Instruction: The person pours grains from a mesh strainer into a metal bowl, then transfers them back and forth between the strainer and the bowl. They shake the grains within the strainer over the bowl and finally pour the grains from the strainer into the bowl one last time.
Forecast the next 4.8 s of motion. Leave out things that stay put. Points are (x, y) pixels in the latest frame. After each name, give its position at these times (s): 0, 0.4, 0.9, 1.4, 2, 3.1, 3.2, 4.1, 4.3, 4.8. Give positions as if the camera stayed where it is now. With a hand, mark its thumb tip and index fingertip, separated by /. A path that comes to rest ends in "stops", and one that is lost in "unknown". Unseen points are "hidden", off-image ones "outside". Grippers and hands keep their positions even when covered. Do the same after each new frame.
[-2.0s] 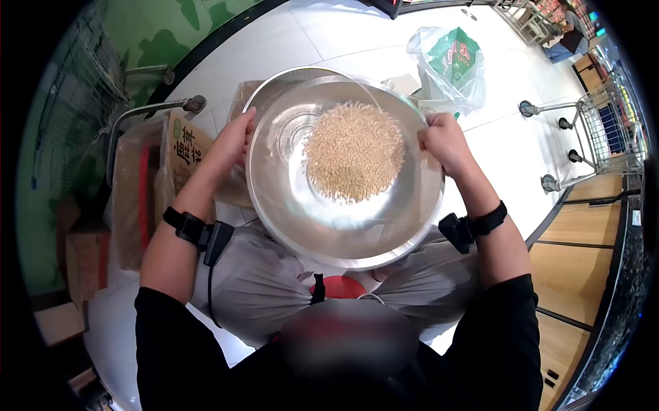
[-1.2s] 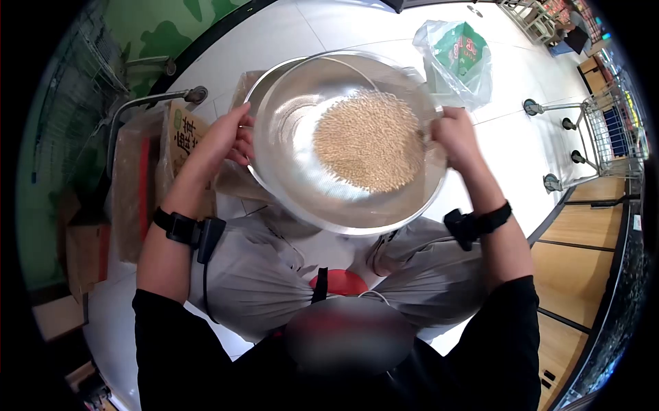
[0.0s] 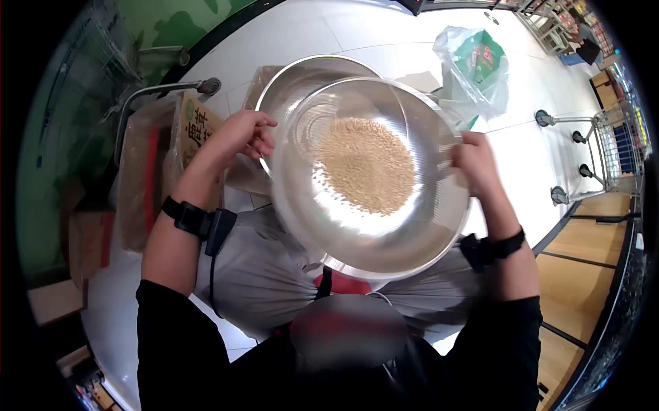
fine mesh strainer: (371, 177) (349, 165) (349, 155) (361, 147) (357, 183) (359, 152) (353, 179) (381, 138) (391, 158) (374, 185)
left hand: (265, 110)/(274, 123) (268, 118)/(277, 126) (266, 109)/(279, 115) (262, 111)/(274, 116) (249, 113)/(260, 117) stops
right hand: (453, 149)/(444, 144) (440, 142)/(431, 137) (449, 134)/(439, 129) (457, 133)/(447, 127) (448, 139)/(438, 138) (451, 131)/(436, 124) (443, 138)/(427, 131) (469, 125)/(456, 117) (469, 129)/(457, 121) (457, 143)/(447, 140)

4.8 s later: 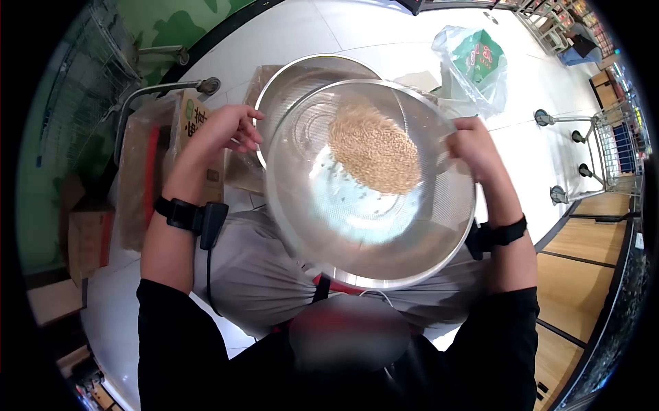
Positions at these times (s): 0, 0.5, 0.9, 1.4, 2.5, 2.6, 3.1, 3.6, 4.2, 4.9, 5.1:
fine mesh strainer: (371, 183) (424, 114) (455, 76) (395, 88) (389, 156) (393, 144) (422, 138) (413, 138) (342, 125) (368, 144) (370, 112)
left hand: (248, 110)/(261, 115) (250, 113)/(264, 117) (263, 113)/(271, 119) (325, 119)/(329, 105) (327, 186)/(340, 184) (330, 186)/(344, 175) (352, 192)/(365, 185) (345, 184)/(361, 173) (272, 136)/(284, 128) (303, 154)/(309, 148) (292, 133)/(299, 112)
right hand: (454, 141)/(444, 138) (493, 121)/(486, 119) (519, 108)/(516, 102) (484, 100)/(479, 89) (455, 119)/(455, 116) (466, 112)/(465, 106) (495, 114)/(487, 76) (494, 115)/(488, 79) (422, 130)/(419, 112) (442, 141)/(440, 132) (453, 121)/(456, 106)

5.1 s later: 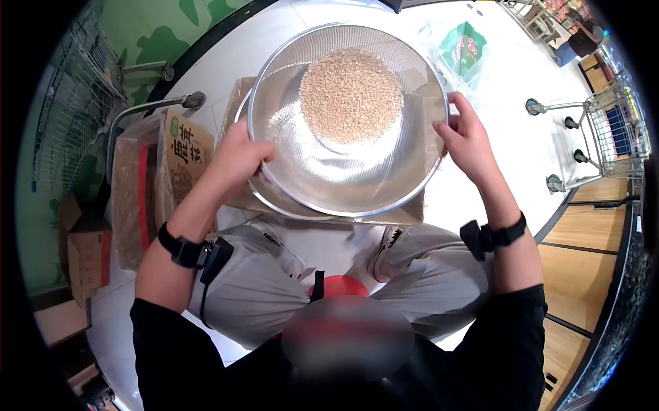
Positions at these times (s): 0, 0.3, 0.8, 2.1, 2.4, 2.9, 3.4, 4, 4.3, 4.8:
fine mesh strainer: (348, 120) (347, 142) (351, 178) (346, 142) (345, 150) (350, 123) (350, 138) (346, 171) (349, 133) (349, 164)
left hand: (270, 149)/(276, 126) (281, 160)/(288, 148) (283, 192)/(291, 180) (272, 158)/(280, 144) (272, 165)/(281, 150) (281, 140)/(288, 132) (277, 159)/(285, 148) (276, 178)/(284, 168) (286, 153)/(289, 143) (280, 172)/(287, 169)
right hand: (438, 122)/(439, 106) (426, 137)/(423, 120) (426, 164)/(423, 152) (432, 131)/(433, 121) (430, 140)/(430, 128) (429, 110)/(430, 102) (431, 132)/(433, 123) (424, 161)/(421, 155) (423, 135)/(421, 128) (425, 156)/(421, 147)

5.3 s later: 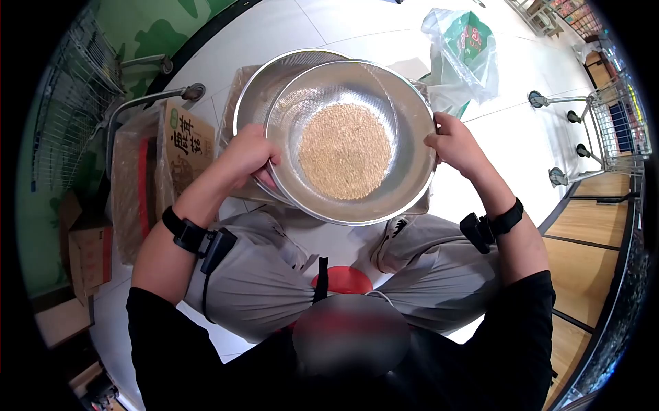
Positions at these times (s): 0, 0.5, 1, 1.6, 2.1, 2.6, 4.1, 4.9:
fine mesh strainer: (350, 143) (375, 126) (528, 50) (514, 33) (481, 12) (500, 9) (358, 141) (350, 134)
large perforated steel bowl: (313, 127) (313, 127) (313, 127) (313, 127) (313, 127) (317, 129) (311, 47) (359, 3)
left hand: (278, 154)/(286, 143) (288, 123)/(296, 125) (309, 125)/(322, 119) (307, 127)/(320, 123) (312, 131)/(325, 128) (242, 110)/(224, 105) (186, 82)/(189, 45) (162, 46)/(141, 6)
right hand: (431, 136)/(427, 131) (452, 129)/(448, 118) (580, 88)/(575, 90) (551, 31)/(549, 34) (505, 14)/outside (572, 16)/(575, 11) (416, 128)/(415, 127) (414, 133)/(412, 128)

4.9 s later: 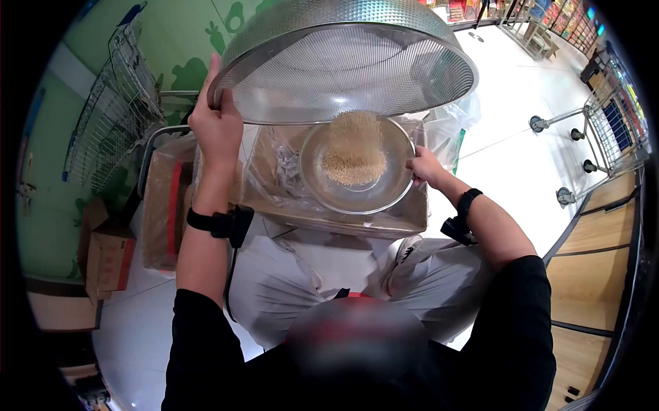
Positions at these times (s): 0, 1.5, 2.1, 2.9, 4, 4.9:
fine mesh strainer: (357, 163) (368, 113) (369, 132) (362, 141) (359, 143) (348, 163)
large perforated steel bowl: (342, 64) (334, 162) (328, 164) stops
left hand: (229, 83)/(217, 53) (276, 169)/(275, 173) (241, 116)/(255, 128) (247, 122)/(262, 139) (249, 129)/(259, 147) (264, 132)/(270, 151)
right hand: (409, 160)/(408, 156) (431, 131)/(429, 133) (427, 140)/(425, 143) (419, 148)/(419, 151) (414, 153)/(413, 156) (409, 158)/(409, 161)

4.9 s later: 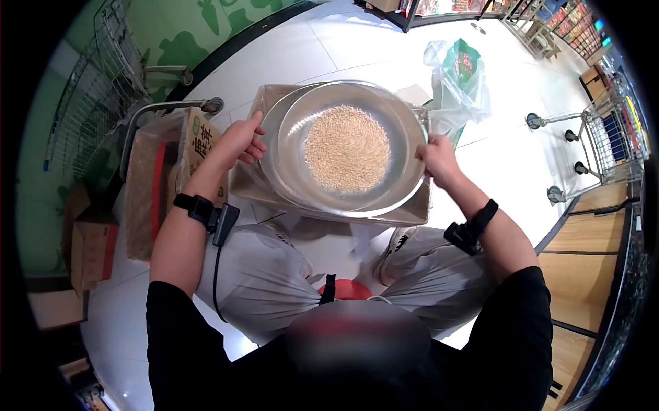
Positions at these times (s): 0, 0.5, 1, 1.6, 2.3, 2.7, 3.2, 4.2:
left hand: (260, 109)/(264, 131) (261, 108)/(266, 130) (262, 108)/(264, 130) (287, 135)/(287, 121) (281, 130)/(283, 114) (291, 138)/(294, 130) (298, 130)/(299, 129) (284, 140)/(283, 146)
right hand: (419, 147)/(419, 151) (414, 149)/(411, 152) (415, 149)/(415, 152) (409, 149)/(406, 146) (410, 172)/(408, 160) (416, 155)/(413, 146) (422, 122)/(423, 123) (409, 119)/(416, 120)

